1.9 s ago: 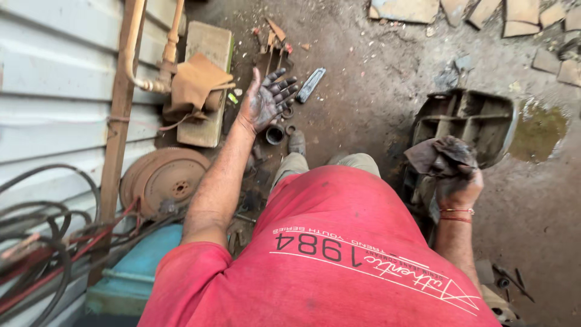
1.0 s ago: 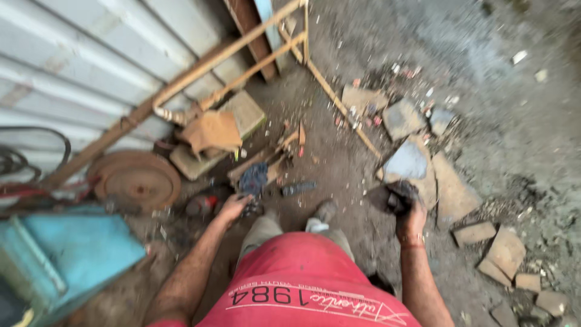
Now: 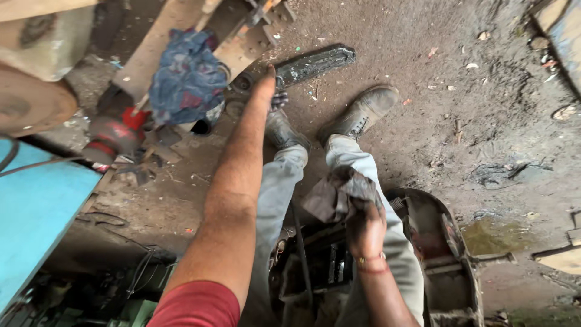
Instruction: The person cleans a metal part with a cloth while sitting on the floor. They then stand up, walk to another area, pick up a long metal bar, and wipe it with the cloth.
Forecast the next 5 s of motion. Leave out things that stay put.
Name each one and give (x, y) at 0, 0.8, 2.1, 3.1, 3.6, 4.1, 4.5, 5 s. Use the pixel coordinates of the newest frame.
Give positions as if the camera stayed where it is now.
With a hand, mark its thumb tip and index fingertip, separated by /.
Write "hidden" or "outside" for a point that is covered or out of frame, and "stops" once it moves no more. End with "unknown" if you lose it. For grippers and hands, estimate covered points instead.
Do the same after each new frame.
dark greasy cloth: (340, 193) (338, 185) hidden outside outside outside outside outside
flat metal bar with a round pin handle: (309, 65) (309, 68) outside outside outside outside outside outside
left hand: (276, 69)/(280, 87) (312, 82)/(316, 96) outside outside outside outside outside outside
right hand: (355, 204)/(354, 202) (362, 192)/(359, 186) unknown

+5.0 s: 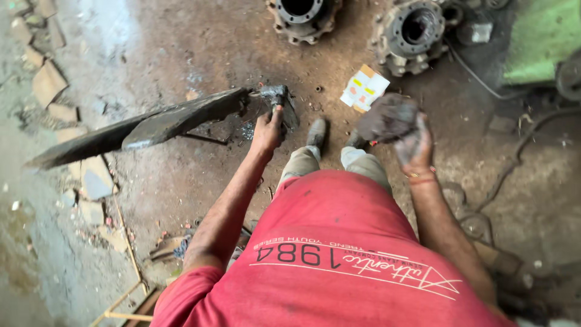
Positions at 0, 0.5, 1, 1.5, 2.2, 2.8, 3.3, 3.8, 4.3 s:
dark greasy cloth: (388, 118) (325, 112) (305, 140) (281, 124) (261, 153) (280, 172) (292, 142) (305, 128) (305, 123)
flat metal bar with a round pin handle: (280, 102) (307, 114) (280, 144) (262, 146) (237, 155) (219, 160) (243, 147) (260, 159) (264, 159)
left hand: (280, 106)/(281, 121) (317, 130)/(315, 148) (287, 145)/(298, 161) (260, 155)/(275, 167) (242, 157)/(254, 171) (198, 172)/(213, 182) (233, 185)/(242, 198) (255, 201)/(261, 210) (264, 199)/(268, 209)
right hand: (423, 115)/(403, 102) (327, 107)/(309, 100) (295, 128)/(291, 125) (290, 140)/(280, 120) (270, 166)/(260, 145) (277, 169)/(277, 171) (300, 115)/(272, 122) (303, 124)/(299, 104) (296, 119)/(302, 100)

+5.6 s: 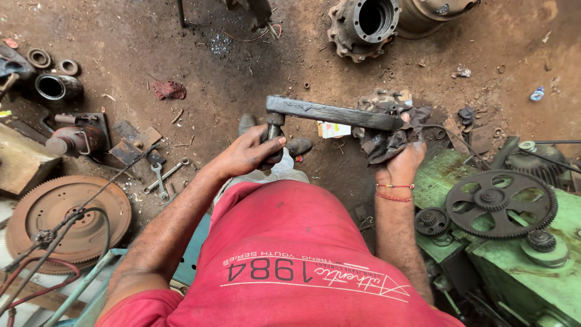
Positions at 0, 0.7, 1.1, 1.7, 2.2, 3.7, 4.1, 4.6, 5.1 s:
dark greasy cloth: (395, 138) (372, 121) (365, 121) (310, 112) (288, 115) (246, 115) (251, 113) (262, 107) (267, 114)
flat metal bar with a round pin handle: (331, 113) (311, 116) (316, 125) (276, 123) (260, 127) (238, 128) stops
left hand: (283, 141)/(274, 150) (278, 149)/(269, 158) (294, 163)/(287, 173) (266, 153)/(265, 155) (251, 145)/(252, 152) (247, 137)/(246, 141) (248, 137)/(247, 140) (239, 137)/(239, 141) (238, 140)/(238, 144)
right hand: (407, 117)/(405, 108) (374, 117)/(375, 106) (366, 106)/(364, 103) (311, 98)/(306, 94) (287, 110)/(281, 107) (244, 120)/(244, 117) (249, 117)/(250, 115) (261, 113)/(262, 109) (264, 124)/(272, 113)

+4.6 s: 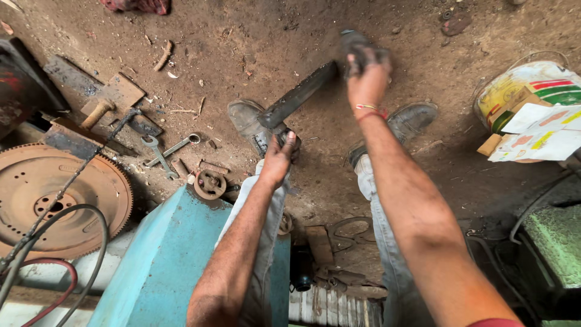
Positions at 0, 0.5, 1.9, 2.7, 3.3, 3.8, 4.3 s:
dark greasy cloth: (358, 47) (365, 67) (325, 60) (330, 56) (335, 45) (322, 63) (309, 59)
flat metal bar with a round pin handle: (298, 94) (297, 96) (291, 109) (293, 109) (295, 99) (292, 105) (284, 114)
left hand: (292, 134)/(291, 139) (288, 134)/(289, 141) (305, 137)/(302, 138) (301, 138)/(301, 140) (296, 134)/(296, 138) (301, 133)/(300, 138) (300, 137)/(298, 132)
right hand: (353, 63)/(358, 52) (352, 91)/(379, 67) (303, 101)/(303, 92) (308, 85)/(313, 82) (324, 66)/(330, 60) (300, 95)/(304, 89) (289, 99)/(293, 91)

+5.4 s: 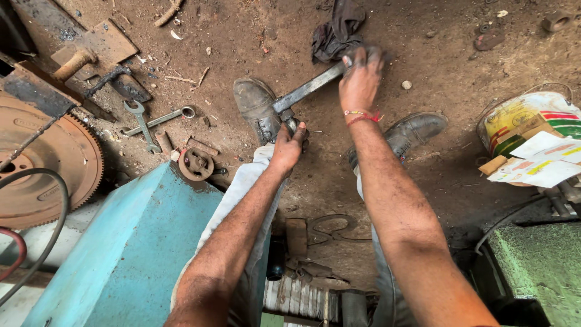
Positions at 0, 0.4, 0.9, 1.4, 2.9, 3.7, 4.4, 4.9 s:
dark greasy cloth: (338, 36) (340, 49) (340, 40) (353, 37) (370, 26) (374, 41) (374, 24) (387, 35)
flat metal bar with a round pin handle: (310, 87) (298, 98) (309, 94) (319, 85) (318, 90) (326, 83) (320, 91) (329, 84)
left hand: (304, 124)/(301, 127) (311, 126)/(306, 124) (310, 128)/(304, 130) (307, 128)/(305, 129) (308, 128)/(298, 116) (317, 125)/(316, 130) (316, 121)/(315, 127) (312, 121)/(312, 128)
right hand: (351, 66)/(358, 51) (317, 97)/(317, 86) (339, 70)/(341, 67) (377, 59)/(373, 50) (349, 74)/(351, 71) (367, 89)/(373, 80) (352, 62)/(357, 57) (422, 51)/(425, 50)

